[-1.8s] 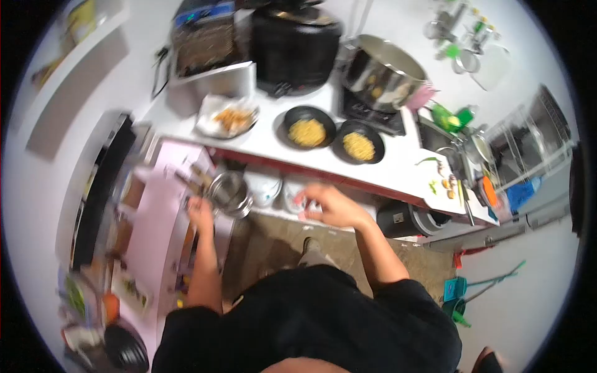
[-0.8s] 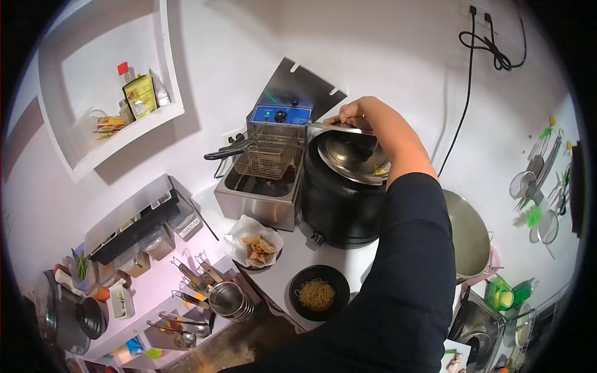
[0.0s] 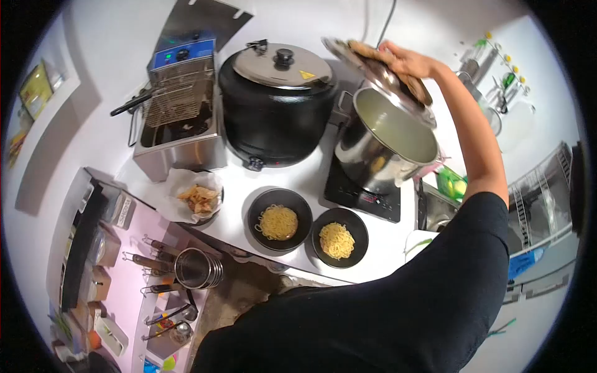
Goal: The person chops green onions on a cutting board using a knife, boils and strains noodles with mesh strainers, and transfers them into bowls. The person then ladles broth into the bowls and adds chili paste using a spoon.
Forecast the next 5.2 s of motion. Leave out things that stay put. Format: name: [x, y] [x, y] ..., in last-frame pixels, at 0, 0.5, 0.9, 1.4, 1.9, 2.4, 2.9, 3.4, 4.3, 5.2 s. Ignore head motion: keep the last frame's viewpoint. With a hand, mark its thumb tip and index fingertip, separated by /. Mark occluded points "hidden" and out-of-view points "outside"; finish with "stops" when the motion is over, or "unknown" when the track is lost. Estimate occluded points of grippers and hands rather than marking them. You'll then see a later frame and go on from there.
steel stockpot lid: [380, 81] [395, 124] stops
brown cloth pot holder: [396, 69] [409, 118] [407, 114] stops
hinged soup kettle lid: [283, 66] [283, 66] [283, 66] [283, 66] [283, 66] [283, 66] [283, 66] [283, 66] [266, 22] [258, 30]
left hand: [215, 322]/[213, 321] [215, 311]/[214, 310] [215, 316]/[214, 315] [214, 322]/[214, 322] [219, 319]/[219, 319] [224, 321]/[228, 321] [226, 315]/[226, 317] [287, 155]/[281, 154] [258, 15]/[262, 20] outside
right hand: [392, 69]/[378, 52] [399, 113]/[397, 96] [376, 203]/[367, 190] [376, 217]/[357, 193] [367, 218]/[358, 193] [369, 219]/[360, 195] [369, 215]/[360, 193] [394, 246]/[386, 233] [376, 280]/[371, 273] [471, 225]/[466, 217]

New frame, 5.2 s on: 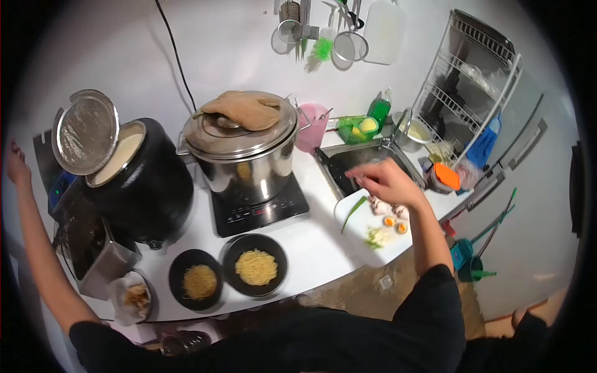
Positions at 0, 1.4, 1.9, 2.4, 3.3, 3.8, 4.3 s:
long-handled fine mesh strainer: [350, 47] outside outside outside outside outside [181, 326]
large steel ladle: hidden hidden hidden outside outside [73, 206] [113, 157]
right hand: [368, 176]/[356, 171] outside outside outside outside [55, 223]/[73, 201] [102, 158]/[107, 148]

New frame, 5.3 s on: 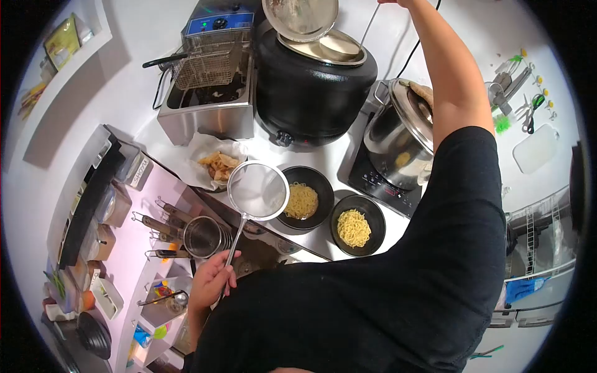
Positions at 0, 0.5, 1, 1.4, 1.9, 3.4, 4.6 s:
long-handled fine mesh strainer: hidden hidden [254, 187] [250, 184] [260, 181] [253, 174] [239, 179]
large steel ladle: hidden hidden [349, 52] [331, 47] [322, 47] [312, 49] [334, 55]

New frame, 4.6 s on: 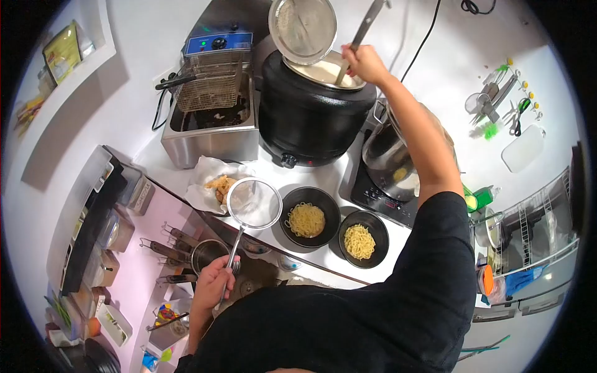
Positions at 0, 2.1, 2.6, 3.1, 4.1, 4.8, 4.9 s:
long-handled fine mesh strainer: [254, 203] hidden hidden hidden [371, 260] [388, 256] [388, 257]
large steel ladle: [340, 80] hidden hidden hidden [392, 262] [398, 247] [395, 245]

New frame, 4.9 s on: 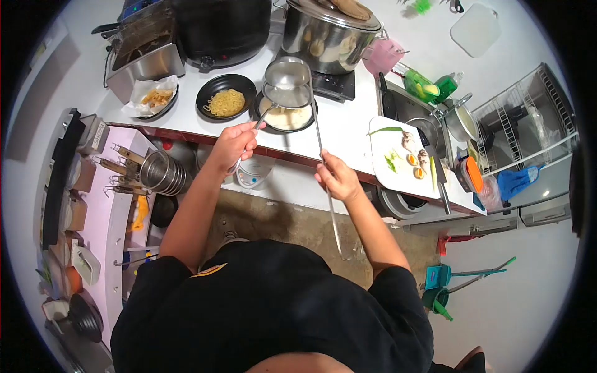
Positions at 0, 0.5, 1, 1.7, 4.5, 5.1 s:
long-handled fine mesh strainer: [287, 93] [295, 80] [225, 80] [207, 82] [220, 97] [217, 102]
large steel ladle: [287, 76] [304, 56] outside outside [224, 80] [216, 85]
left hand: [258, 132]/[267, 126] [263, 127]/[272, 121] [198, 132]/[210, 126] [177, 131]/[190, 124] [210, 138]/[218, 132] [212, 136]/[219, 129]
right hand: [321, 169]/[324, 164] [366, 150]/[361, 144] outside outside outside outside/[243, 10]

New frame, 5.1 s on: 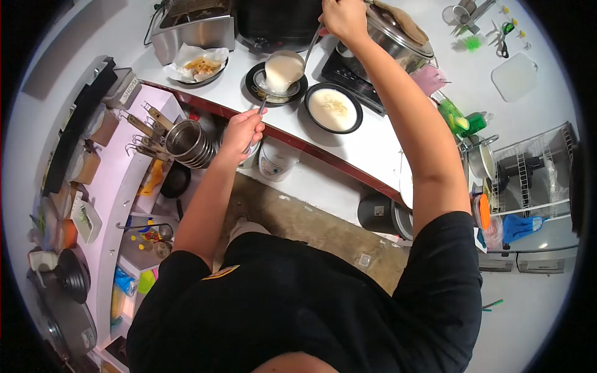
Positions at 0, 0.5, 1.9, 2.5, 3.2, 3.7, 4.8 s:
long-handled fine mesh strainer: [275, 85] [276, 84] [284, 63] [275, 65] [473, 151] hidden hidden
large steel ladle: [285, 68] [290, 56] [295, 35] [343, 53] [451, 217] hidden [167, 225]
left hand: [264, 117]/[270, 112] [262, 116]/[269, 111] [259, 102]/[268, 96] [245, 100]/[250, 97] [451, 153]/[450, 152] unknown
right hand: outside/[330, 4] outside/[318, 11] [321, 143]/[340, 134] [438, 163]/[423, 158] [476, 303]/[470, 301] unknown

